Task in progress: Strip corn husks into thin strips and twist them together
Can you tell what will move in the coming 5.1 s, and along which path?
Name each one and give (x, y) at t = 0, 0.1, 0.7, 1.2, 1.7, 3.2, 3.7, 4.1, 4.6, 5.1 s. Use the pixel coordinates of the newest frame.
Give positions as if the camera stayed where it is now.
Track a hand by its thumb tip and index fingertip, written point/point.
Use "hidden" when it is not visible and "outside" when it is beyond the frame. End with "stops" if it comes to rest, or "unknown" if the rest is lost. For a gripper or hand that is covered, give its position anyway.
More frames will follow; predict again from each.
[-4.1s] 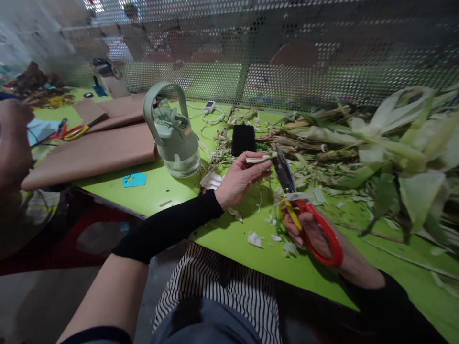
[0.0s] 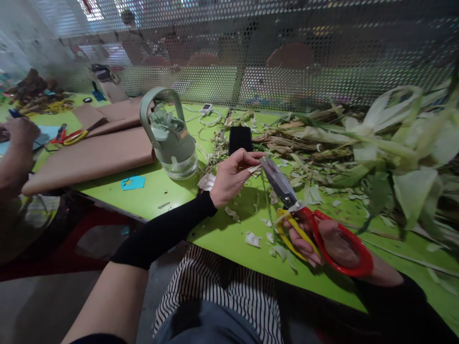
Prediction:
red and yellow scissors: (296, 210) (295, 210) (301, 210) (297, 211) (297, 211) hidden hidden hidden (343, 201) (339, 203)
slim twisted corn husk piece: (255, 168) (255, 168) (249, 155) (255, 165) (256, 168) (249, 153) (251, 158) (251, 157) (285, 188) (287, 191)
left hand: (265, 164)/(253, 166) (266, 164)/(253, 167) (258, 155)/(245, 157) (265, 161)/(249, 162) (268, 165)/(253, 168) (257, 156)/(256, 148) (262, 158)/(256, 152) (263, 157)/(255, 155) (300, 196)/(287, 189) (306, 200)/(291, 195)
right hand: (324, 220)/(285, 229) (315, 218)/(287, 231) (339, 221)/(290, 231) stops

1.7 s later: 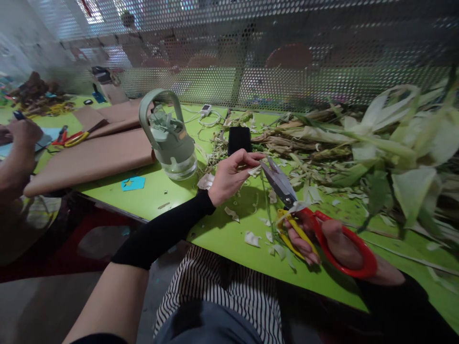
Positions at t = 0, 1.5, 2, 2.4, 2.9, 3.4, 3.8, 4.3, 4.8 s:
red and yellow scissors: (296, 210) hidden hidden hidden (340, 200) (336, 202) (336, 203) (359, 184) hidden
slim twisted corn husk piece: (255, 168) (247, 154) (249, 158) (250, 157) (283, 187) (285, 190) (287, 194) (259, 162) (255, 148)
left hand: (265, 165)/(251, 168) (256, 156)/(254, 149) (260, 158)/(254, 152) (261, 157)/(254, 155) (298, 195)/(286, 189) (304, 199)/(290, 195) (304, 202)/(286, 200) (268, 164)/(265, 160) (260, 148)/(255, 143)

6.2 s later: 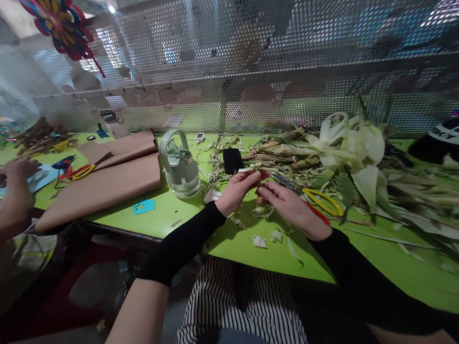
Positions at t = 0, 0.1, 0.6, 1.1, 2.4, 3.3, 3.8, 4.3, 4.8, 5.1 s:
red and yellow scissors: (303, 195) (303, 195) (298, 193) (301, 192) (330, 206) stops
slim twisted corn husk piece: (250, 171) (245, 168) (245, 167) (248, 169) (268, 187) (263, 187) (278, 186) (268, 185) stops
left hand: (263, 170)/(263, 173) (256, 167)/(258, 169) (259, 166)/(258, 171) (264, 169)/(257, 176) (267, 183)/(266, 190) (278, 188)/(264, 190) (274, 201)/(268, 200) (272, 179)/(262, 182) (275, 187)/(266, 188) (276, 189)/(269, 191)
right hand: (255, 187)/(257, 196) (255, 190)/(258, 203) (303, 209)/(307, 210) (311, 205)/(322, 205) (271, 185)/(273, 191) (266, 193)/(269, 187) (276, 186)/(278, 183) (267, 193)/(270, 187) (270, 191)/(273, 190) (271, 187)/(275, 189)

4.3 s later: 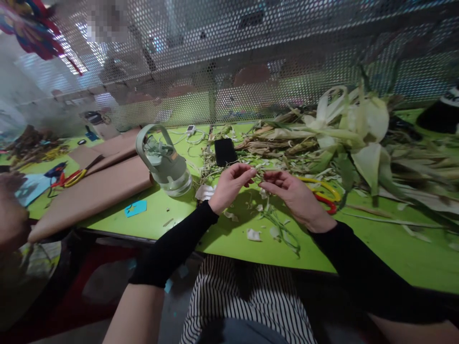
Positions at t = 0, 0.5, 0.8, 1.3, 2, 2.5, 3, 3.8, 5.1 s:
red and yellow scissors: (321, 192) (321, 192) (321, 192) (321, 192) (321, 192) (321, 192) (321, 192) hidden (296, 174)
slim twisted corn husk piece: (259, 174) (259, 173) (260, 177) (259, 175) (267, 176) (263, 176) (269, 177) (250, 169) (235, 162)
left hand: (261, 168)/(253, 171) (266, 176)/(257, 178) (267, 178)/(261, 180) (259, 179)/(259, 178) (268, 177)/(270, 189) (264, 177)/(258, 188) (266, 175)/(268, 184) (253, 164)/(255, 171) (248, 165)/(246, 171)
right hand: (257, 183)/(261, 177) (260, 181)/(265, 179) (262, 177)/(267, 178) (258, 178)/(265, 179) (270, 170)/(269, 167) (262, 174)/(264, 172) (282, 164)/(273, 168) unknown

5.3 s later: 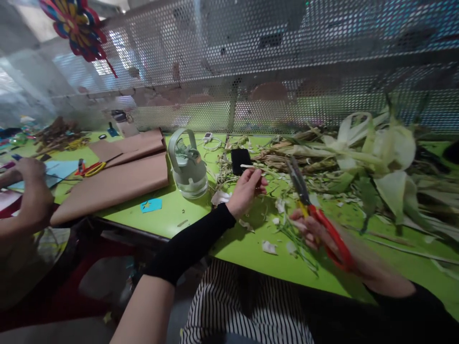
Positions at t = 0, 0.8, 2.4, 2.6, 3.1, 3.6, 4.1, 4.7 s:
red and yellow scissors: (322, 195) (298, 206) (281, 220) (279, 217) (280, 217) (280, 217) (289, 222) (306, 211)
slim twisted corn husk piece: (249, 166) (254, 170) (257, 177) (255, 177) (256, 176) (256, 176) (256, 167) (278, 183)
left hand: (262, 168)/(260, 174) (268, 172)/(264, 174) (275, 173)/(267, 172) (279, 175)/(269, 174) (280, 173)/(269, 173) (279, 174)/(270, 174) (270, 169)/(267, 174) (282, 179)/(275, 185)

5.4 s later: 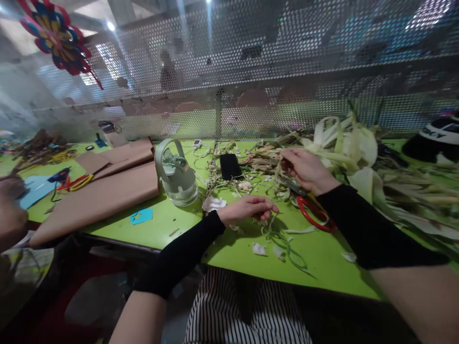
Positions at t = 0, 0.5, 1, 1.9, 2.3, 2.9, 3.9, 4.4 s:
bunch of thin green husk strips: (286, 246) (286, 246) (286, 246) (279, 240) (279, 212) hidden (273, 209) (273, 209)
short pale corn husk roll: (245, 185) (245, 185) (245, 185) (245, 185) (245, 185) (245, 185) (252, 203) (243, 188)
left hand: (281, 204)/(277, 213) (277, 224)/(279, 221) (284, 229)/(275, 225) (225, 165)/(226, 172) (222, 171)/(224, 175) (226, 190)/(229, 191) (215, 187)/(220, 185) (244, 193)/(240, 197)

